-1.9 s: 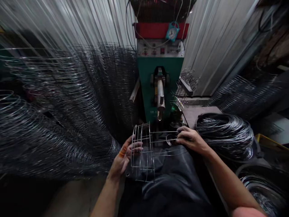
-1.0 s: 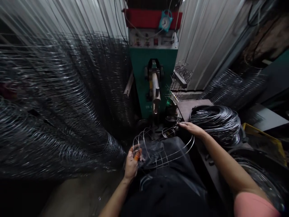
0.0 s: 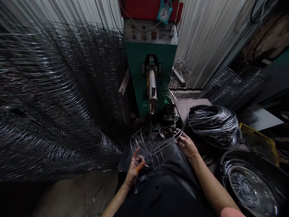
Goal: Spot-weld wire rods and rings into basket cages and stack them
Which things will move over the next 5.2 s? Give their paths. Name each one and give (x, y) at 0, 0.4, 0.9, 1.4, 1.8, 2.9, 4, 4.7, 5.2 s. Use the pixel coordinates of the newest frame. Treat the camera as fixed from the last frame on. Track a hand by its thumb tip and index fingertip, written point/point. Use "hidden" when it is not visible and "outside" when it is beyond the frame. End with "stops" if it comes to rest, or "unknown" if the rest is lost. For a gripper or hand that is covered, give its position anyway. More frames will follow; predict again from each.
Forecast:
wire basket cage with hoop handle: (150, 148) (148, 147) (148, 145) (150, 138) (150, 129) (150, 123) (148, 119) (146, 138) (146, 154)
left hand: (144, 160)/(139, 147) (144, 162)/(140, 151) (145, 157)/(140, 153) (147, 139)/(143, 137) (149, 124)/(145, 125) (149, 117)/(145, 119) (146, 112)/(140, 114) (136, 138)/(138, 135) (120, 147)/(126, 138)
right hand: (180, 135)/(178, 131) (173, 138)/(172, 136) (176, 134)/(176, 132) (167, 121)/(168, 120) (163, 111)/(165, 112) (162, 106)/(163, 107) (159, 100)/(161, 103) (168, 130)/(167, 130) (195, 135)/(189, 120)

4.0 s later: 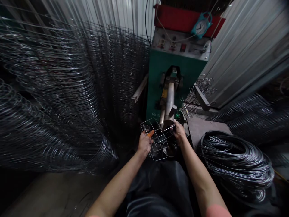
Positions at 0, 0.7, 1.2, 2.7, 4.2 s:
wire basket cage with hoop handle: (156, 139) (149, 165) (145, 202) (153, 204) (155, 194)
left hand: (155, 131)/(148, 131) (137, 162)/(139, 155) (115, 173)/(125, 160) (153, 139)/(156, 137) unknown
right hand: (173, 119)/(174, 122) (178, 164)/(177, 163) outside/(219, 175) (168, 141)/(165, 139) (167, 136)/(165, 135)

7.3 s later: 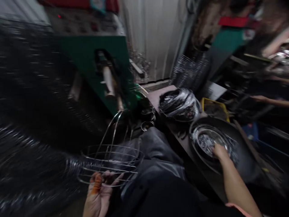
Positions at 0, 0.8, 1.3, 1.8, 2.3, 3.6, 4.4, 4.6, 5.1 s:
wire basket cage with hoop handle: (111, 160) (109, 144) (112, 143) (111, 142) (113, 143) (117, 135) (113, 133) (116, 140) (114, 143)
left hand: (102, 173)/(101, 175) (110, 149)/(105, 151) (111, 148)/(106, 149) (104, 143)/(91, 136) (125, 123)/(123, 120) (122, 114)/(118, 114) (118, 114)/(115, 114) (120, 118)/(117, 115) (119, 166)/(118, 156)
right hand: (214, 148)/(214, 150) (126, 116)/(128, 120) (125, 117)/(127, 121) (124, 120)/(126, 125) (125, 115)/(126, 120) (123, 108)/(124, 112) (126, 131)/(125, 135) (127, 138)/(126, 142) (125, 130)/(124, 134)

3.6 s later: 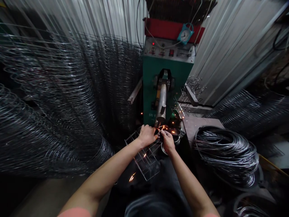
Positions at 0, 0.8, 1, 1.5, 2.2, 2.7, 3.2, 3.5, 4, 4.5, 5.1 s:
wire basket cage with hoop handle: (144, 156) (143, 151) (142, 163) (141, 169) (140, 168) (139, 167) (140, 170) (142, 168) (138, 167) (137, 171) (138, 173)
left hand: (158, 135)/(154, 133) (155, 133)/(151, 131) (156, 140)/(152, 134) (132, 194)/(137, 186) unknown
right hand: (162, 130)/(160, 133) (156, 159)/(152, 161) (154, 169)/(150, 171) (160, 166)/(155, 167) outside outside outside (202, 178)/(201, 180) (165, 147)/(164, 150) (162, 150)/(162, 155) (162, 148)/(161, 152)

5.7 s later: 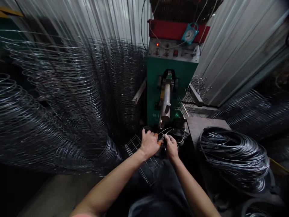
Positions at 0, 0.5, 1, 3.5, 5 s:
wire basket cage with hoop handle: (144, 157) (145, 153) (144, 151) hidden hidden
left hand: (163, 140)/(159, 138) (162, 134)/(159, 134) (162, 134)/(158, 133) outside (148, 160)/(147, 150)
right hand: (165, 134)/(163, 138) (165, 129)/(163, 133) (160, 162)/(158, 166) unknown

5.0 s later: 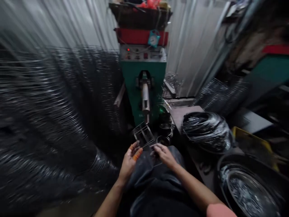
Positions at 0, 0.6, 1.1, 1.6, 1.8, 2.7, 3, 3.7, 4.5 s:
shallow wire basket cage: (144, 137) (153, 156) (151, 152) (150, 155) (151, 157) (141, 139) (142, 137) (143, 134) (143, 134)
steel wire ring: hidden hidden hidden (211, 108) (209, 112) (155, 126) (154, 127) (155, 124) (156, 123)
left hand: (139, 148)/(137, 141) (155, 152)/(150, 148) (153, 149)/(149, 147) (151, 150)/(150, 150) (152, 151)/(151, 150) (140, 131)/(138, 133) (141, 130)/(140, 131) (143, 127)/(141, 129) (141, 126)/(141, 126)
right hand: (155, 147)/(151, 149) (202, 121)/(201, 120) unknown

